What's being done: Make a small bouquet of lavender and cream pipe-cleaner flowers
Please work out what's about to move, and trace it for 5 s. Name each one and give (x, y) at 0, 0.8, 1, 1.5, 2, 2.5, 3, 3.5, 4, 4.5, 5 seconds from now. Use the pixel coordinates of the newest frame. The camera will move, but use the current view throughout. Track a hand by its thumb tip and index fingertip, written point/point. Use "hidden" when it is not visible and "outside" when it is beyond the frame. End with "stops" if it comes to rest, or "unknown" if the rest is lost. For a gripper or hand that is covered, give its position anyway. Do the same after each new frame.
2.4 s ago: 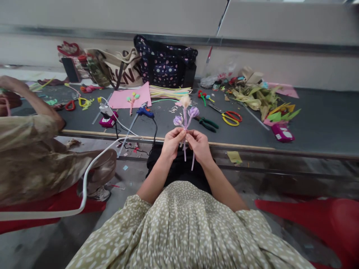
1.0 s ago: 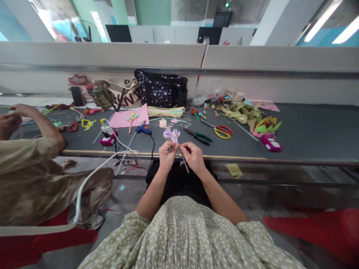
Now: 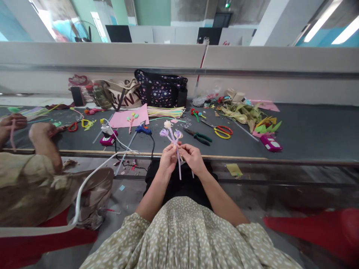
lavender and cream pipe-cleaner flower bouquet: (176, 144) (178, 143) (178, 143) (177, 143) (175, 144) (174, 144) (181, 146) (184, 143) (186, 145) (181, 146) (181, 147)
left hand: (178, 146)/(178, 147) (182, 147)/(179, 145) (181, 147)/(177, 148) (180, 146)/(178, 147) (178, 146)/(177, 148) (177, 148)/(177, 149) (183, 148)/(183, 145) (185, 153)/(183, 148) (185, 151)/(185, 149) (183, 148)/(183, 149) (182, 150)/(183, 151)
right hand: (179, 149)/(178, 151) (183, 150)/(182, 150) (182, 151)/(181, 151) (181, 151)/(180, 151) (182, 153)/(180, 155) (180, 153)/(179, 154) (184, 150)/(184, 152) (186, 151)/(186, 152) (188, 152)/(187, 152) (185, 153)/(184, 154) (183, 153)/(186, 157)

